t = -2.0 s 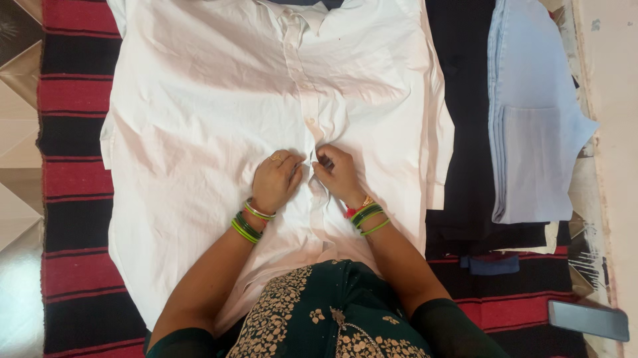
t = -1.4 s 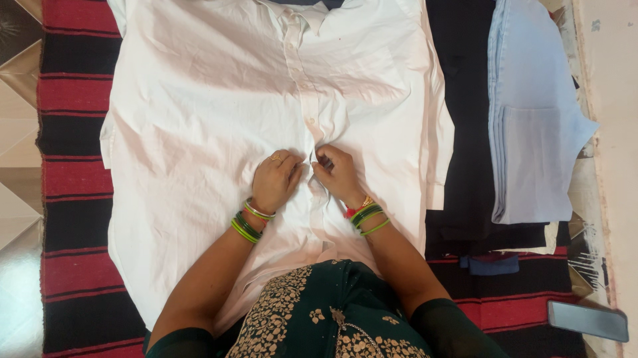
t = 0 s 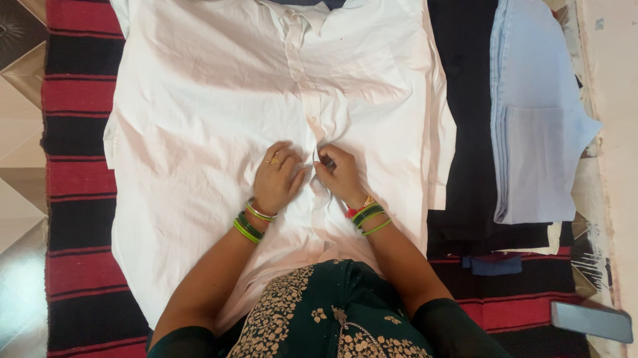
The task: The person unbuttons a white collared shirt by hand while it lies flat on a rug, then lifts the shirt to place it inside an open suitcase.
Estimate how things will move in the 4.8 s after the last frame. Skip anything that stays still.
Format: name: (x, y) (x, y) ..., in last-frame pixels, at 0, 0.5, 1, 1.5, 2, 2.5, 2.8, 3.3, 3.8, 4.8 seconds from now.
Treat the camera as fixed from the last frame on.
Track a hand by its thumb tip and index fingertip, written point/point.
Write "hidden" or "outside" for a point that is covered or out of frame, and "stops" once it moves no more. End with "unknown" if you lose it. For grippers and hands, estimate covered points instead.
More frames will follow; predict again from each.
white collared shirt: (291, 141) (293, 141) (289, 153) (288, 174) (287, 181) (290, 178) (293, 173) (292, 166) (291, 168) (286, 174)
left hand: (304, 169)/(300, 159) (283, 170)/(296, 151) (285, 192)/(301, 175) (304, 235)/(306, 208) (311, 266)/(310, 262) (315, 256)/(318, 251) (305, 168)/(308, 159) (311, 170)/(311, 151) (310, 170)/(313, 152) (306, 173)/(309, 157)
right hand: (316, 163)/(319, 160) (314, 163)/(318, 158) (319, 181)/(316, 159) (312, 218)/(310, 202) (310, 200)/(307, 187) (316, 162)/(318, 159) (320, 154)/(322, 155) (316, 154)/(319, 154) (319, 154)/(321, 152) (314, 159)/(310, 151)

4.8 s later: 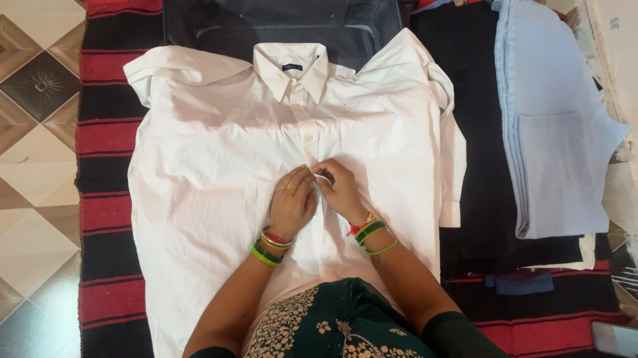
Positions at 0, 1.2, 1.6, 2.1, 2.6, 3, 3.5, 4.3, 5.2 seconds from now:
left hand: (311, 191)/(312, 176) (302, 182)/(305, 176) (302, 182)/(306, 176) (304, 181)/(306, 177) (303, 180)/(306, 176) (303, 181)/(305, 176) stops

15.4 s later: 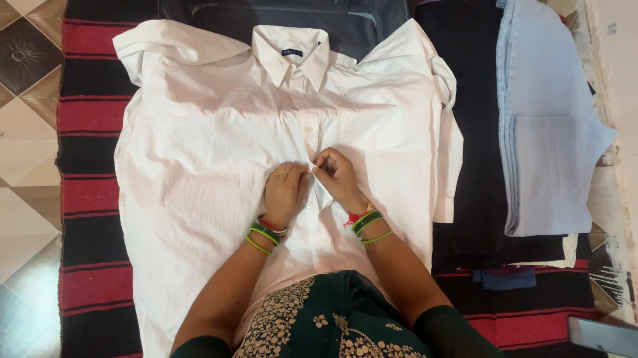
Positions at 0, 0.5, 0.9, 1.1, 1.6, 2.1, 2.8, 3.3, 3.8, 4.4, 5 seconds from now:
white collared shirt: (289, 184) (288, 184) (285, 194) (283, 201) (289, 201) (296, 202) (308, 217) (304, 201) (299, 198) stops
left hand: (307, 173)/(304, 172) (304, 178)/(305, 163) (303, 207)/(300, 181) (307, 224)/(302, 196) (228, 205)/(227, 193) (112, 209)/(114, 212) (129, 244)/(113, 229) (300, 175)/(300, 168) (312, 179)/(305, 177) (305, 182)/(302, 178) (306, 184)/(301, 179)
right hand: (313, 168)/(319, 166) (310, 171)/(314, 155) (302, 198)/(303, 177) (302, 212)/(302, 194) (381, 197)/(383, 182) (450, 181)/(447, 183) (461, 210)/(474, 191) (332, 163)/(330, 156) (323, 171)/(322, 168) (315, 184)/(317, 180) (314, 185)/(320, 183)

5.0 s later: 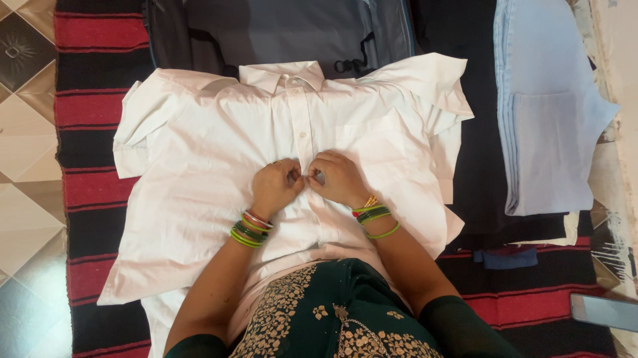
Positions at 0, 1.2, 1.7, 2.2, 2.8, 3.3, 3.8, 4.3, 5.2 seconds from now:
white collared shirt: (294, 194) (295, 194) (317, 207) (318, 231) (290, 283) (292, 287) (340, 192) (320, 179) (310, 180)
left hand: (302, 179)/(297, 174) (300, 180)/(296, 176) (168, 152)/(144, 149) (200, 170)/(196, 155) (282, 177)/(291, 147) (162, 254)/(163, 220) (26, 115)/outside (199, 208)/(183, 200) (131, 263)/(133, 262)
right hand: (311, 179)/(316, 177) (313, 173)/(313, 170) (412, 133)/(456, 113) (407, 160)/(413, 145) (414, 164)/(415, 146) (412, 159)/(414, 142) (491, 110)/(540, 84) (405, 177)/(409, 158) (396, 175)/(401, 160)

